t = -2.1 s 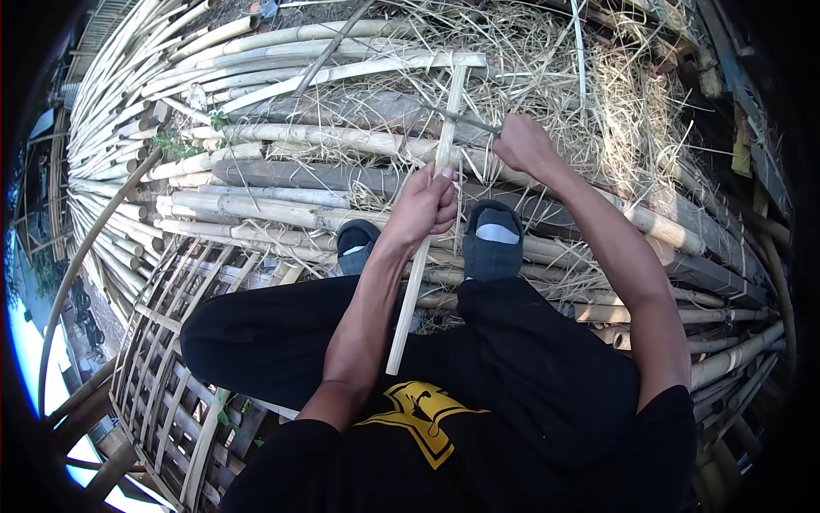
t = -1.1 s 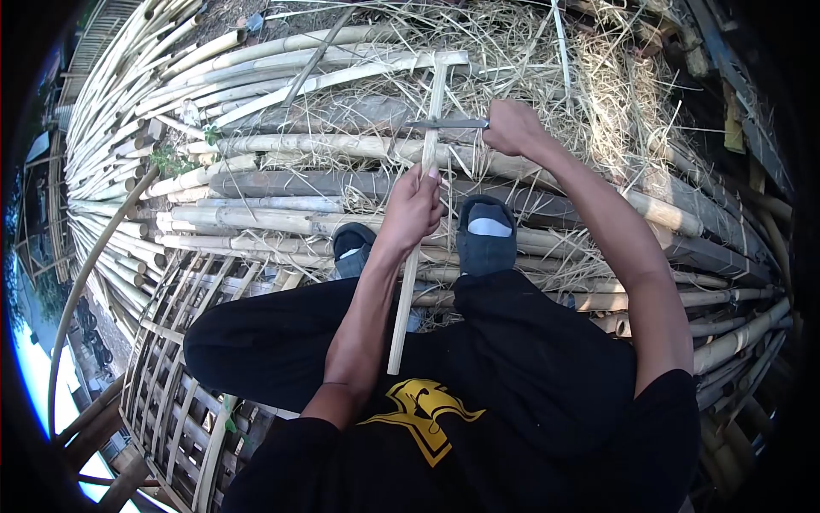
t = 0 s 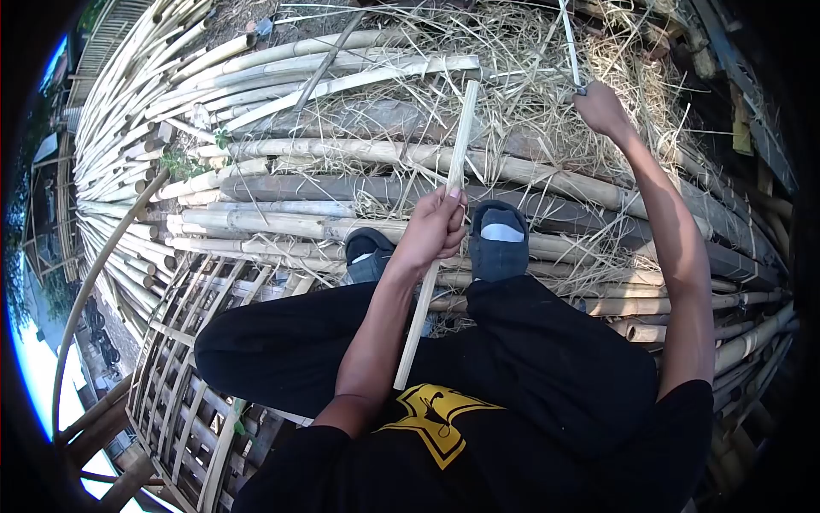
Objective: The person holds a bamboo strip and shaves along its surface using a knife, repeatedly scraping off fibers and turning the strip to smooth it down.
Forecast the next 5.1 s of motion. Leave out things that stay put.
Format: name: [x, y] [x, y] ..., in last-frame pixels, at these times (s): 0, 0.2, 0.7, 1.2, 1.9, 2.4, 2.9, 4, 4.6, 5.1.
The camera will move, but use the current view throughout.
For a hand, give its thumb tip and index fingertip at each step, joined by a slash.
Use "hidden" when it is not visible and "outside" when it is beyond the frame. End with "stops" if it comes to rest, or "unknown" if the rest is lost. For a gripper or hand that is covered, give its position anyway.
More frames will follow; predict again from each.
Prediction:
flat bamboo strip: [443, 228] [444, 224] [447, 226] [460, 234] [448, 251] [448, 228] [447, 246] [446, 224] [467, 199] [452, 189]
knife with black handle: [571, 87] [483, 162] [558, 92] [550, 99] [517, 114] [507, 124] [531, 112] [576, 80] [505, 110] [509, 102]
left hand: [457, 189]/[465, 206] [453, 181]/[464, 200] [459, 185]/[465, 206] [474, 204]/[475, 227] [469, 194]/[470, 216] [465, 186]/[467, 207] [466, 202]/[465, 222] [456, 188]/[466, 207] [471, 196]/[482, 205] [453, 185]/[464, 197]
right hand: [571, 105]/[581, 112] [507, 169]/[517, 170] [562, 110]/[570, 117] [561, 110]/[569, 115] [535, 127]/[545, 127] [531, 141]/[539, 142] [546, 125]/[555, 125] [574, 96]/[583, 105] [479, 116]/[496, 136] [516, 107]/[527, 129]

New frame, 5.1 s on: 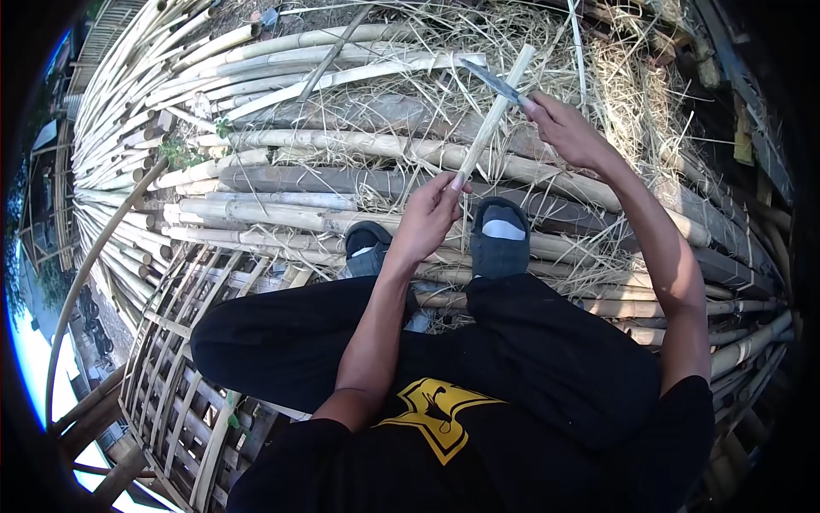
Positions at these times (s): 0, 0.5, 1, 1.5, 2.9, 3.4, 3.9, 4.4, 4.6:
knife with black handle: [519, 100] [527, 83] [505, 116] [515, 103] [517, 88] [494, 125] [490, 132] [507, 97] [507, 104]
left hand: [461, 180]/[471, 191] [454, 183]/[460, 198] [453, 185]/[459, 201] stops
right hand: [526, 104]/[535, 127] [531, 86]/[547, 122] [521, 103]/[536, 136] [525, 97]/[538, 127] [525, 95]/[538, 129] [511, 105]/[531, 143] [502, 121]/[520, 154] [502, 121]/[521, 150] [506, 117]/[528, 144]

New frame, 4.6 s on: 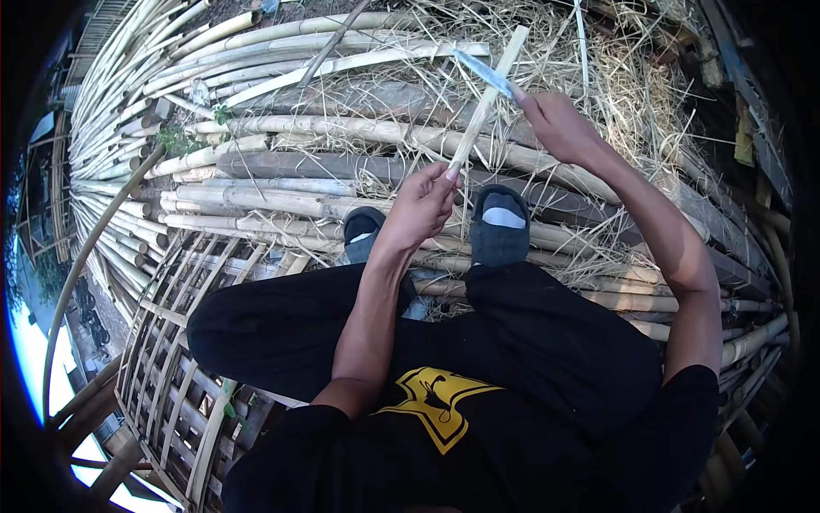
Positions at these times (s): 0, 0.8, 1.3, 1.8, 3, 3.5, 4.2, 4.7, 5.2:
flat bamboo strip: [455, 169] [446, 171] [453, 168] [454, 171] [452, 168] [452, 167] [449, 167] [451, 171] [448, 115]
knife with black handle: [511, 91] [493, 122] [488, 107] [500, 120] [505, 130] [505, 122] [505, 142] [519, 130] [507, 35]
left hand: [451, 170]/[456, 186] [444, 172]/[449, 188] [455, 169]/[457, 183] [458, 173]/[461, 189] [451, 170]/[455, 187] [453, 173]/[459, 187] [449, 171]/[456, 186] [451, 171]/[459, 185] [454, 148]/[460, 133]
right hand: [510, 103]/[531, 131] [496, 123]/[515, 149] [487, 106]/[504, 132] [492, 104]/[513, 145] [486, 106]/[516, 150] [492, 107]/[518, 146] [483, 109]/[517, 152] [501, 127]/[513, 124] [461, 43]/[466, 61]

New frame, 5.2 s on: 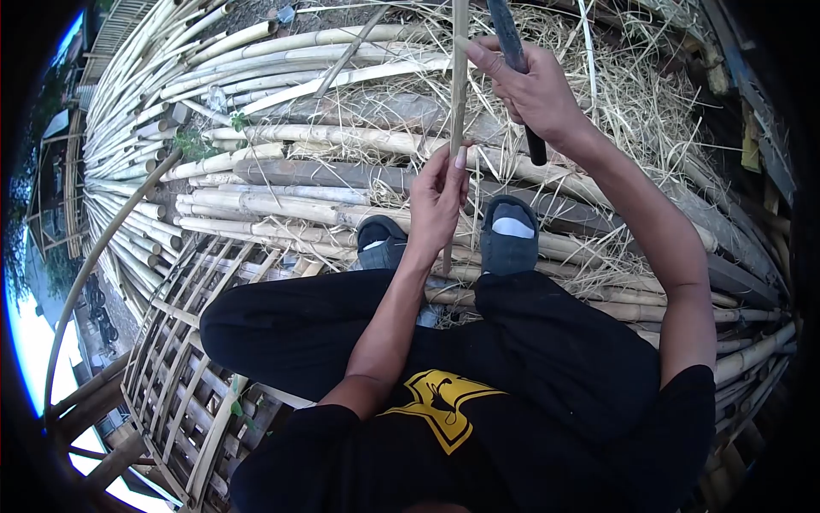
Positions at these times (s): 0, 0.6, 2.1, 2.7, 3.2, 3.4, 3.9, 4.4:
flat bamboo strip: [457, 126] [419, 57] [412, 92] [444, 118] hidden hidden hidden [457, 103]
knife with black handle: [511, 49] [441, 86] [539, 199] [510, 134] [477, 127] [474, 140] [474, 140] [468, 139]
left hand: [464, 158]/[470, 143] [274, 152]/[282, 92] outside outside [324, 5]/outside [348, 4]/outside [349, 10]/outside [355, 10]/outside
right hand: [467, 57]/[473, 74] [415, 100]/[416, 75] [511, 203]/[517, 206] [515, 173]/[517, 177] [483, 170]/[494, 158] [485, 171]/[496, 166] [479, 165]/[487, 176] [472, 159]/[483, 161]

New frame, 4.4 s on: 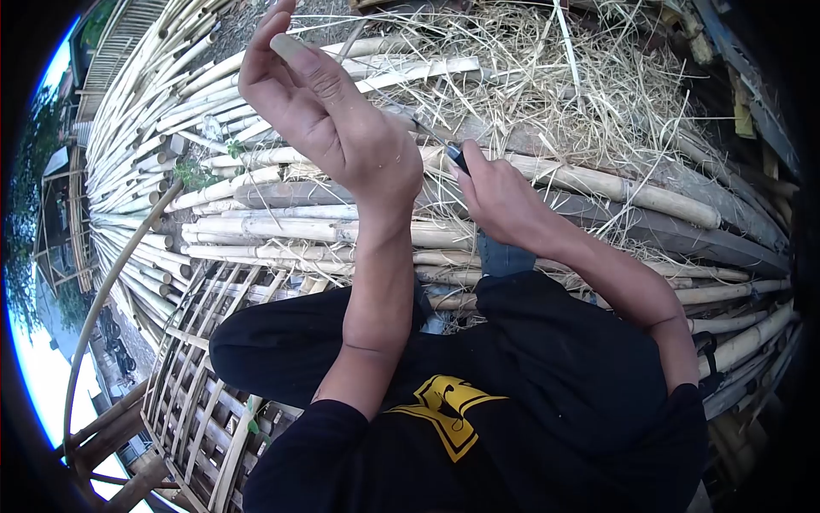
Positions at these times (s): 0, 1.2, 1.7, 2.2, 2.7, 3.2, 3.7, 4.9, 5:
flat bamboo strip: [400, 118] [350, 124] [355, 127] [369, 127] [382, 128] [363, 128] [365, 129] [345, 130] [344, 130]
knife with black handle: [446, 145] [432, 157] [446, 113] [436, 130] [460, 172] [427, 154] [464, 127] [428, 156] [429, 141]
left hand: [285, 52]/[288, 13] [246, 88]/[257, 49] [233, 93]/[259, 57] [252, 85]/[280, 53] [254, 83]/[285, 45] [239, 94]/[268, 61] [244, 91]/[275, 55] [228, 102]/[267, 78] [228, 99]/[267, 77]
right hand: [452, 164]/[464, 165] [440, 177]/[457, 181] [443, 147]/[457, 156] [437, 168]/[450, 172] [457, 177]/[470, 179] [433, 176]/[450, 181] [460, 159]/[474, 165] [430, 177]/[444, 184] [429, 166]/[445, 175]

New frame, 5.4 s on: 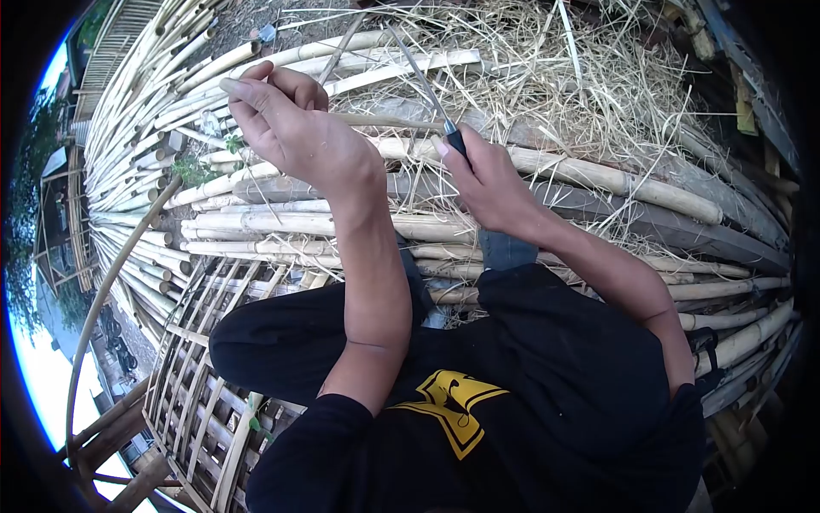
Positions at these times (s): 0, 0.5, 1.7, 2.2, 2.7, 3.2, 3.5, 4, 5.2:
flat bamboo strip: [352, 119] [354, 123] [391, 32] [337, 127] [426, 189] [438, 192] [445, 195] [445, 204] [448, 201]
knife with black handle: [445, 118] [461, 135] [569, 94] [496, 135] [478, 121] [462, 143] [468, 148] [566, 57] [537, 70]
left hand: [231, 83]/[277, 65] [231, 91]/[277, 71] [339, 103]/[360, 52] [330, 78]/[355, 74] [439, 152]/[455, 154] [448, 161]/[462, 166] [456, 165]/[462, 177] [454, 174]/[461, 189] [456, 180]/[455, 197]
right hand: [442, 151]/[453, 158] [456, 160]/[465, 171] [548, 77]/[540, 82] [481, 145]/[479, 178] [470, 130]/[509, 141] [474, 154]/[491, 157] [482, 154]/[491, 155] [563, 68]/[569, 75] [549, 86]/[555, 91]

